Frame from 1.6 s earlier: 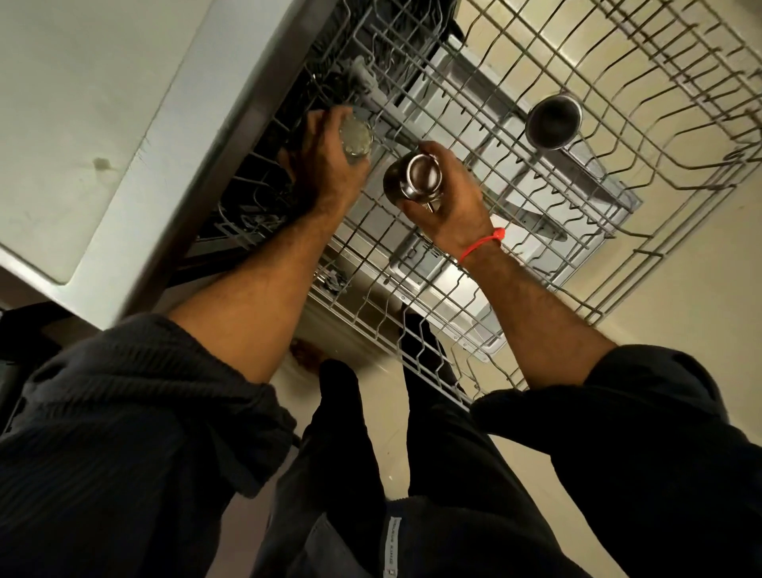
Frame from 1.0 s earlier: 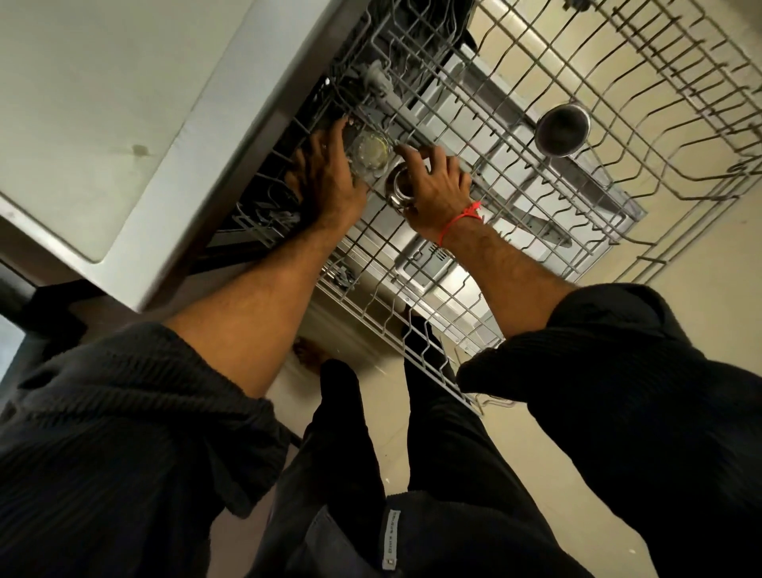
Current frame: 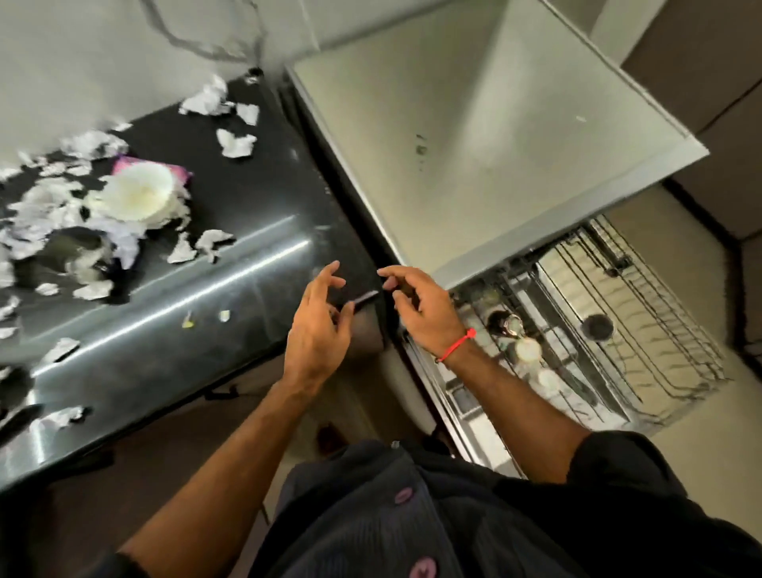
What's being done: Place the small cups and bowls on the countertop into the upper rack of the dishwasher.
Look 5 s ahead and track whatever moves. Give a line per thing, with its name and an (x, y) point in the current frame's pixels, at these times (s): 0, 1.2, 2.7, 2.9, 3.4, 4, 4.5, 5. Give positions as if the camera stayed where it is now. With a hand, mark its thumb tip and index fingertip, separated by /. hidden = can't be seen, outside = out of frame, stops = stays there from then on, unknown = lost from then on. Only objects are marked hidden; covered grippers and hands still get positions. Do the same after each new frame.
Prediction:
small steel pot with long handle: (69, 256) (57, 258) (530, 285) (577, 291) (567, 268) (566, 276) stops
left hand: (350, 306)/(335, 264) (95, 287)/(85, 274) (551, 264)/(520, 272) (597, 281)/(563, 267) (579, 279)/(557, 258) (583, 288)/(566, 269) (519, 251)/(527, 224) (249, 225)/(242, 199)
right hand: (401, 296)/(383, 274) (163, 313)/(140, 282) (595, 333)/(579, 327) (628, 347)/(617, 335) (598, 305)/(593, 297) (609, 306)/(614, 294) (571, 231)/(558, 233) (282, 210)/(273, 196)

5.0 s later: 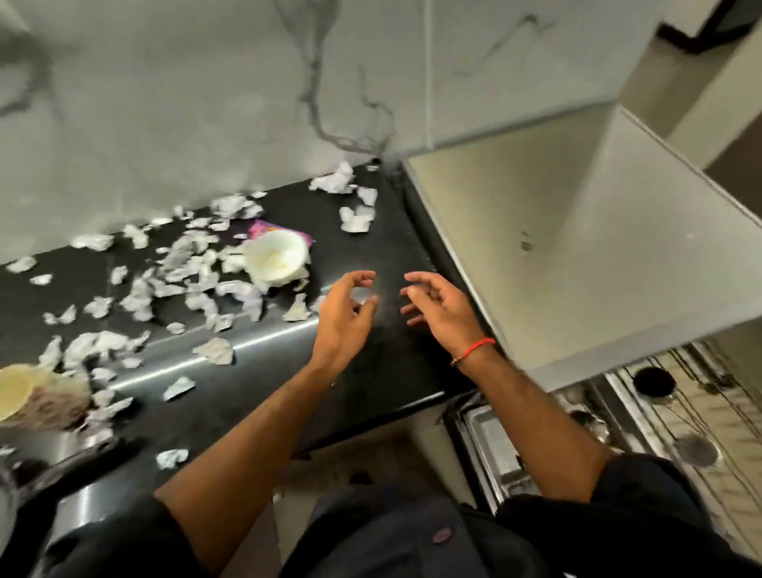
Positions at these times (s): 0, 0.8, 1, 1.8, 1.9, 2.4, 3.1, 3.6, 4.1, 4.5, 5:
small white scalloped bowl: (276, 256) (296, 265) (353, 260) (709, 403) (729, 423) outside (741, 496) stops
left hand: (375, 301)/(375, 278) (289, 267)/(290, 261) (328, 252)/(337, 258) (686, 371)/(683, 377) (716, 397)/(707, 401) (761, 454)/(746, 452) (737, 459)/(724, 455) (698, 391)/(709, 381) (427, 323)/(433, 307) (247, 343)/(245, 327) (136, 426)/(120, 414)
right hand: (410, 293)/(405, 280) (339, 303)/(333, 271) (384, 303)/(408, 255) (711, 423)/(758, 411) (734, 448)/outside outside (758, 518)/outside (758, 409)/(751, 403) (472, 312)/(467, 298) (290, 322)/(283, 297) (190, 369)/(170, 345)

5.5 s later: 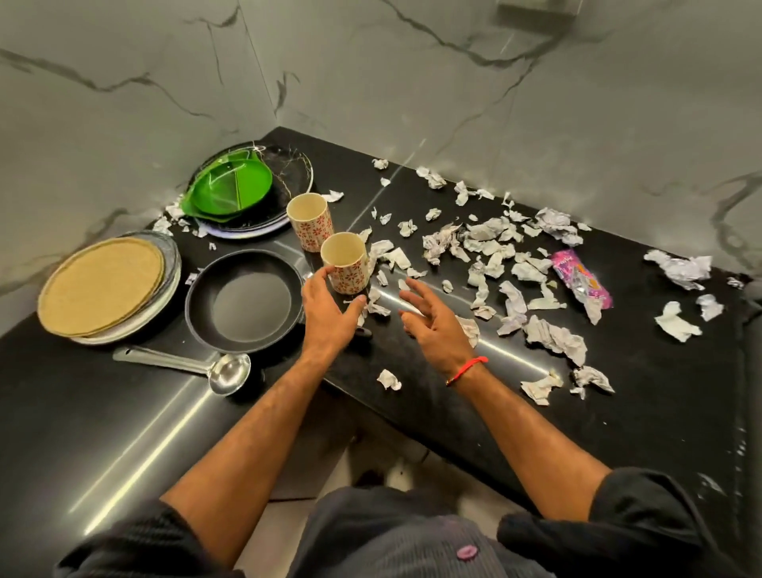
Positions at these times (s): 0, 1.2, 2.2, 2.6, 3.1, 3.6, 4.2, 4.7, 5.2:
cream mug with red flowers: (345, 262) (662, 567) outside outside hidden hidden hidden hidden hidden
left hand: (363, 296)/(330, 267) (659, 505)/outside outside outside outside (487, 445)/(493, 417) (286, 331)/(284, 310) (317, 254)/(294, 219) (328, 227)/(297, 193)
right hand: (403, 316)/(407, 283) (608, 566)/outside outside outside outside (517, 471)/(524, 439) (332, 350)/(330, 317) (358, 293)/(366, 254) (398, 311)/(402, 280)

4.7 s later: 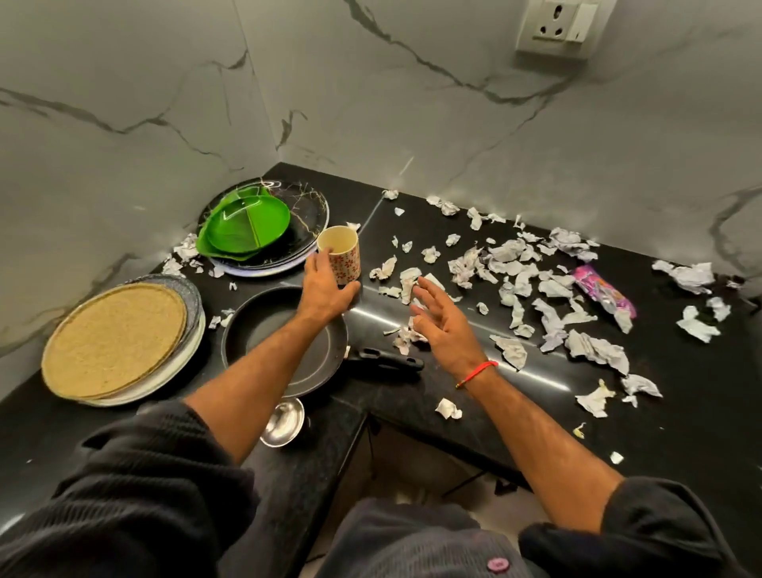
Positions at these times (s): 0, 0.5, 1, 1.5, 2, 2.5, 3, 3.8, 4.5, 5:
cream mug with red flowers: (339, 254) (342, 253) (560, 364) outside outside outside outside stops
left hand: (357, 286)/(329, 252) (362, 259)/(327, 227) (559, 321)/(566, 374) outside outside outside outside (728, 571)/(725, 560) (377, 376)/(380, 372) (431, 395)/(423, 374)
right hand: (417, 322)/(420, 283) (462, 336)/(463, 306) (535, 396)/(608, 341) outside outside outside outside outside (452, 393)/(444, 367) (477, 420)/(477, 382)

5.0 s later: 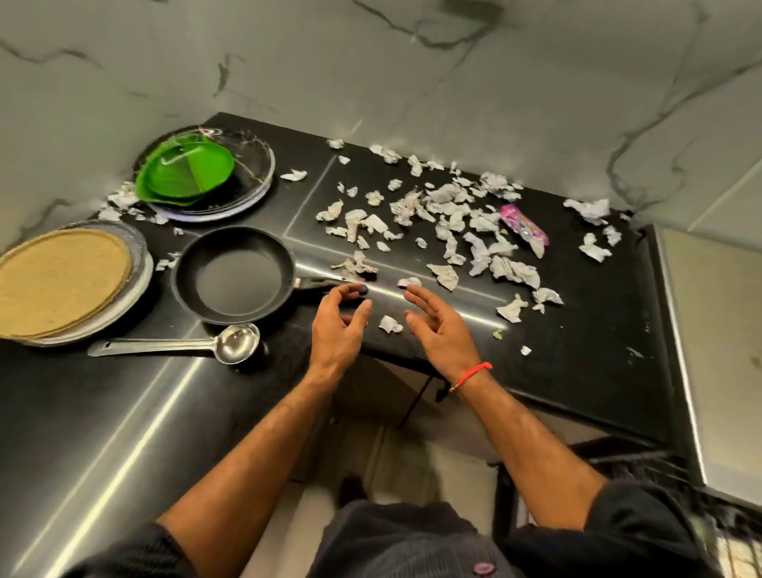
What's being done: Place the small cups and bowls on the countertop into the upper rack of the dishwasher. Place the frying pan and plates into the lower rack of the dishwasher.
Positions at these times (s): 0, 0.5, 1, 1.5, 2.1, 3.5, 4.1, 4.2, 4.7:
grey wire upper dishwasher rack: (702, 524) (702, 524) (702, 524) (702, 524) (702, 524) (760, 552) (712, 454) (712, 450) (705, 454)
left hand: (369, 302)/(362, 285) (570, 434)/(562, 403) outside outside outside outside/(673, 552) (692, 493)/(658, 449) (693, 493)/(661, 450) (669, 535)/(664, 496)
right hand: (408, 318)/(408, 288) (629, 454)/(635, 425) outside outside outside outside (741, 510)/outside (741, 512)/outside (741, 563)/outside

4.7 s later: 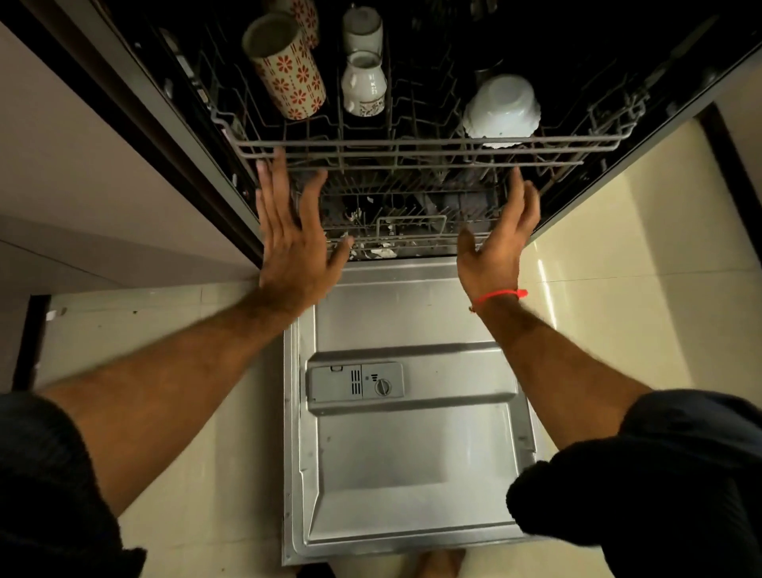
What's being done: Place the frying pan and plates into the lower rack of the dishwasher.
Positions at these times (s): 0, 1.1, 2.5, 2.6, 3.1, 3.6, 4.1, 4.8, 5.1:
grey wire lower dishwasher rack: (405, 212) (409, 272) (421, 450) (421, 450) (421, 450) (421, 450) hidden hidden hidden
left hand: (355, 243)/(323, 181) (358, 358)/(362, 337) outside outside unknown
right hand: (463, 238)/(510, 180) (433, 341)/(441, 343) outside outside unknown

